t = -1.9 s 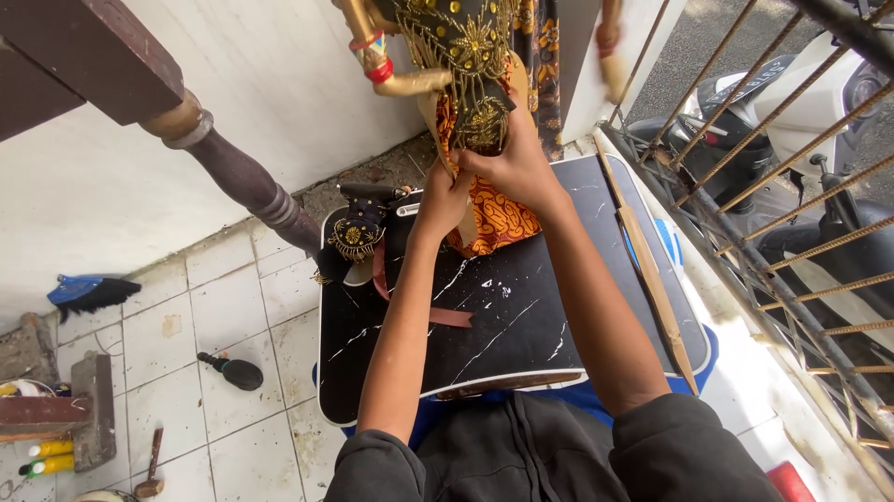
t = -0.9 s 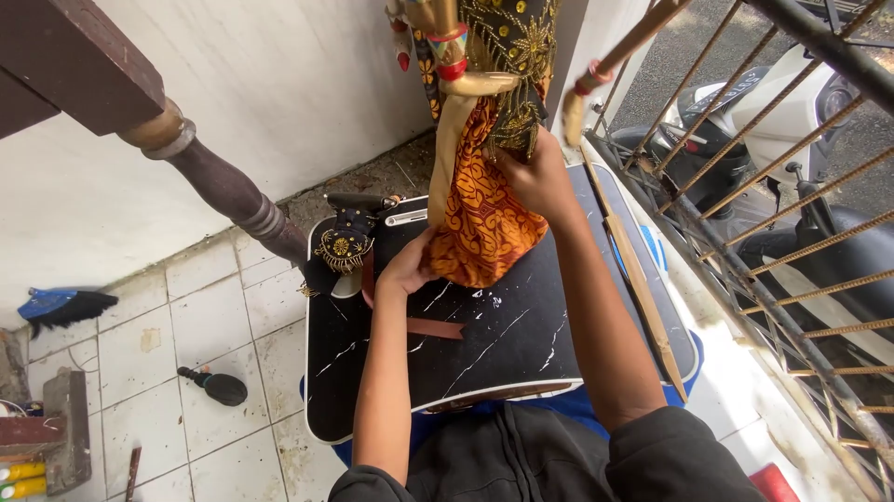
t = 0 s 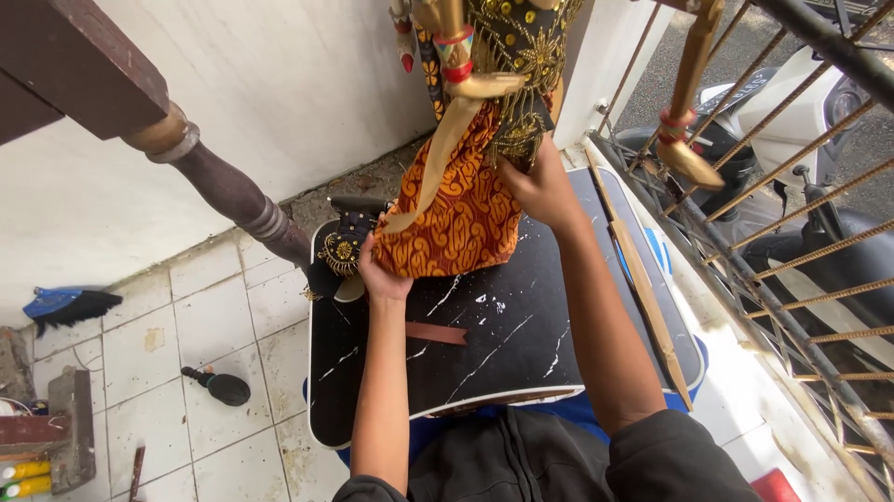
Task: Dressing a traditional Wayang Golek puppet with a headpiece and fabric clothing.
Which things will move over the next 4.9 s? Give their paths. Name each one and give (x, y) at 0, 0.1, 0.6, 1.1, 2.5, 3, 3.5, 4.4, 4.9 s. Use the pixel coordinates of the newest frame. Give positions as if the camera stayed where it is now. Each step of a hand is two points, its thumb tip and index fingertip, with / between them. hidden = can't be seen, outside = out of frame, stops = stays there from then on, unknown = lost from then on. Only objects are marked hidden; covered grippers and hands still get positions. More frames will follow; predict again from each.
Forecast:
wayang golek puppet with orange batik skirt: (496, 132) (496, 129) (513, 117) (480, 48) (534, 44) (502, 40) (456, 46) (411, 39) (388, 21)
left hand: (373, 226)/(391, 209) (381, 225)/(398, 212) (382, 222)/(389, 207) (427, 169)/(428, 163) (394, 217)/(400, 211) (457, 115)/(433, 79) (481, 52)/outside outside outside
right hand: (506, 166)/(502, 139) (503, 164)/(499, 131) (505, 162)/(500, 116) (479, 89)/(488, 41) (533, 49)/(536, 40) (495, 80)/(498, 71) (459, 151)/(462, 144) (494, 176)/(484, 179) (534, 149)/(514, 161)

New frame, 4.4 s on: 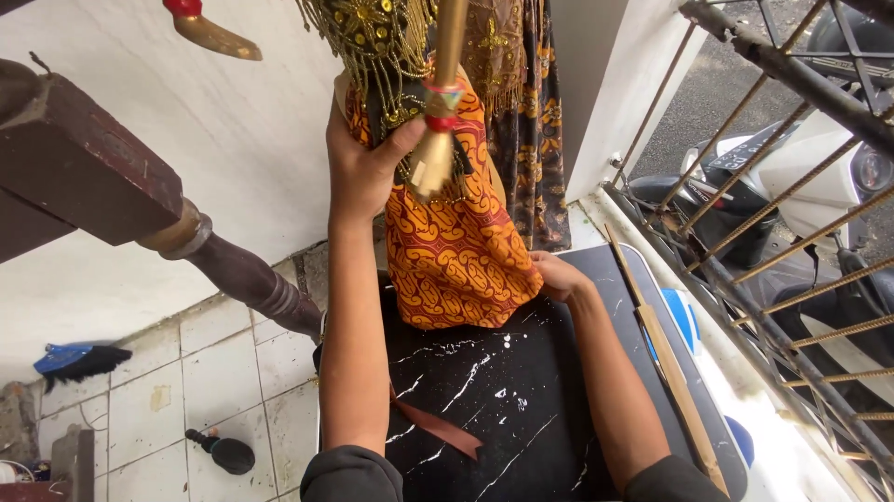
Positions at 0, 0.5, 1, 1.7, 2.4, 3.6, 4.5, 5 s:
wayang golek puppet with orange batik skirt: (426, 153) (402, 134) (429, 128) (444, 153) (427, 156) (463, 169) (453, 64) outside
left hand: (413, 123)/(379, 70) (395, 126)/(352, 74) (444, 154)/(400, 98) (458, 198)/(414, 146) (446, 199)/(396, 142) (453, 240)/(439, 205) (417, 148)/(406, 102) (239, 6)/outside
right hand: (511, 266)/(501, 267) (552, 237)/(530, 244) (489, 233)/(496, 208) (436, 228)/(454, 190) (424, 224)/(427, 207) (461, 231)/(487, 178) (431, 143)/(464, 60) (344, 50)/outside

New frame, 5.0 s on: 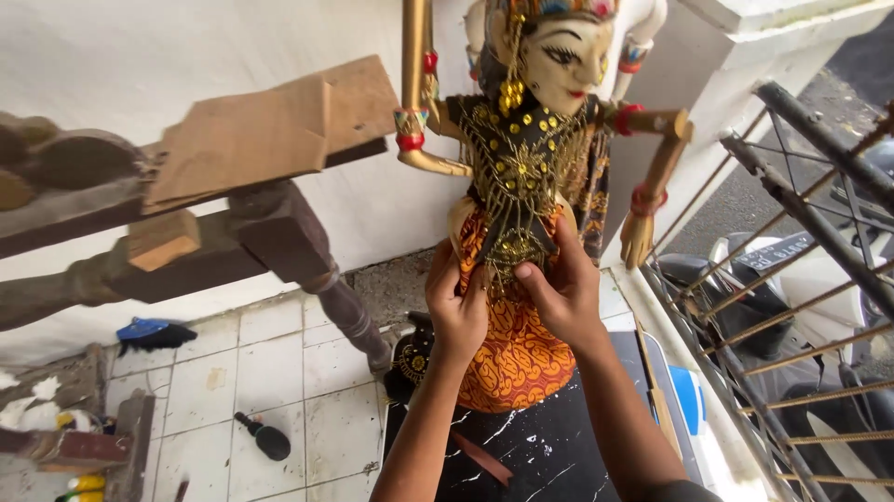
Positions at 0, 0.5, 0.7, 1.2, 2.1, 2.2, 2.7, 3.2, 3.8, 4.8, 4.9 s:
wayang golek puppet with orange batik skirt: (517, 216) (306, 133) (236, 107) (169, 111) (184, 161) (192, 166) (217, 167) (224, 175) (227, 179) (228, 198) (230, 199)
left hand: (486, 259)/(489, 234) (287, 169)/(269, 131) (224, 143)/(201, 104) (115, 93)/(85, 51) (124, 95)/(136, 93) (133, 93)/(147, 94) (166, 105)/(166, 99) (163, 109)/(186, 113) (178, 116)/(185, 113) (188, 149)/(183, 127) (190, 149)/(183, 128)
right hand: (518, 267)/(552, 215) (319, 158)/(337, 73) (209, 114)/(257, 26) (111, 53)/outside (96, 74)/(140, 57) (105, 69)/(148, 54) (146, 80)/(189, 70) (153, 84)/(205, 77) (160, 111)/(197, 76) (176, 138)/(209, 98) (175, 137)/(216, 100)

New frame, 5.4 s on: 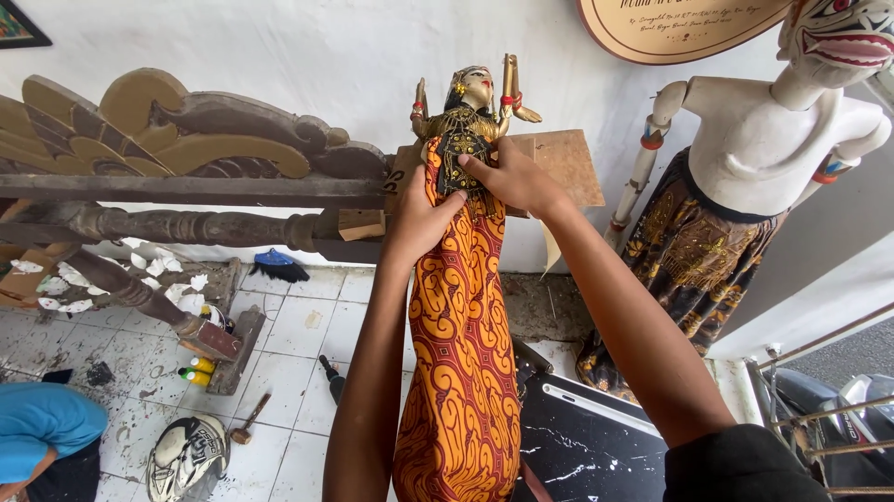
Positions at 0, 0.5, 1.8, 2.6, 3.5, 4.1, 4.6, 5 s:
wayang golek puppet with orange batik skirt: (465, 230) (462, 237) (452, 235) (453, 239) (450, 245) (408, 284) stops
left hand: (468, 194)/(447, 171) (471, 187)/(426, 159) (446, 165)/(432, 138) (444, 175)/(430, 141) (432, 190)/(421, 154) (449, 251)/(432, 190) (567, 366)/(520, 250) (673, 430)/(604, 286)
right hand: (453, 154)/(483, 152) (454, 156)/(481, 134) (457, 162)/(455, 130) (455, 173)/(453, 137) (471, 188)/(465, 147) (492, 233)/(488, 179) (582, 315)/(577, 239) (672, 366)/(672, 275)

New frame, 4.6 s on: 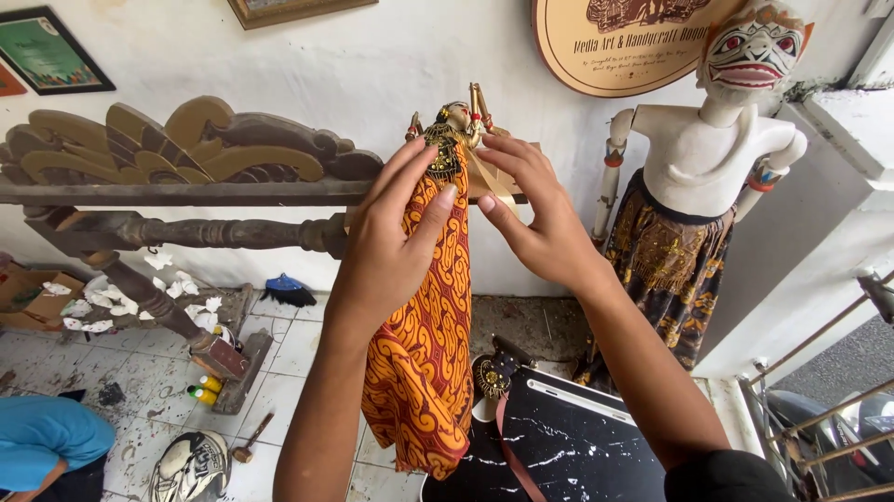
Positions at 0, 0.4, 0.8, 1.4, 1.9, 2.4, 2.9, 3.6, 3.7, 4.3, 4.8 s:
left hand: (452, 190)/(438, 149) (491, 201)/(469, 150) (602, 241)/(575, 180) (724, 242)/(719, 192) (721, 261)/(727, 228) (680, 309)/(688, 290) (636, 369)/(641, 356) (583, 434)/(589, 421) (578, 436)/(584, 423) (568, 447)/(577, 436) (589, 398)/(593, 388)
right hand: (480, 196)/(474, 150) (516, 203)/(509, 151) (605, 225)/(602, 173) (770, 252)/(768, 201) (773, 278)/(770, 243) (731, 322)/(716, 298) (667, 380)/(648, 358) (633, 452)/(625, 428) (629, 458)/(622, 434) (622, 466)/(614, 444) (617, 404)/(609, 390)

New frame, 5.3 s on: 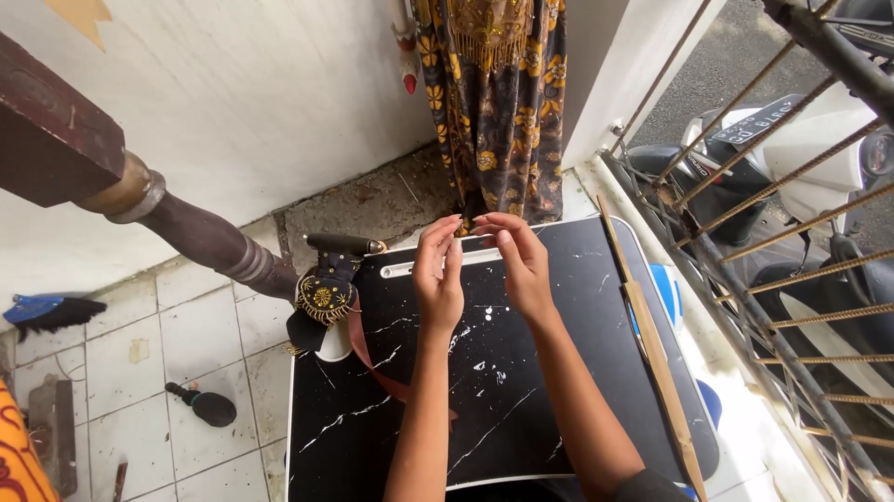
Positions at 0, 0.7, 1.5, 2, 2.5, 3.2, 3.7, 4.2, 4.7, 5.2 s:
maroon batik cloth: hidden hidden (713, 404) (713, 404) (711, 454) (632, 370) (466, 284) (440, 215) (447, 295) (477, 307)
left hand: (459, 241)/(459, 225) (447, 250)/(448, 234) (446, 262)/(449, 246) (458, 267)/(464, 253) (492, 287)/(496, 272) (439, 260)/(446, 260) (406, 251)/(408, 250) (413, 256)/(412, 254) (410, 267)/(412, 265) (422, 297)/(426, 292)
right hand: (503, 230)/(487, 215) (510, 231)/(494, 214) (517, 228)/(502, 213) (508, 270)/(510, 239) (540, 338)/(534, 295) (483, 276)/(483, 231) (471, 246)/(462, 237) (469, 248)/(467, 244) (458, 263)/(456, 244) (450, 302)/(441, 277)

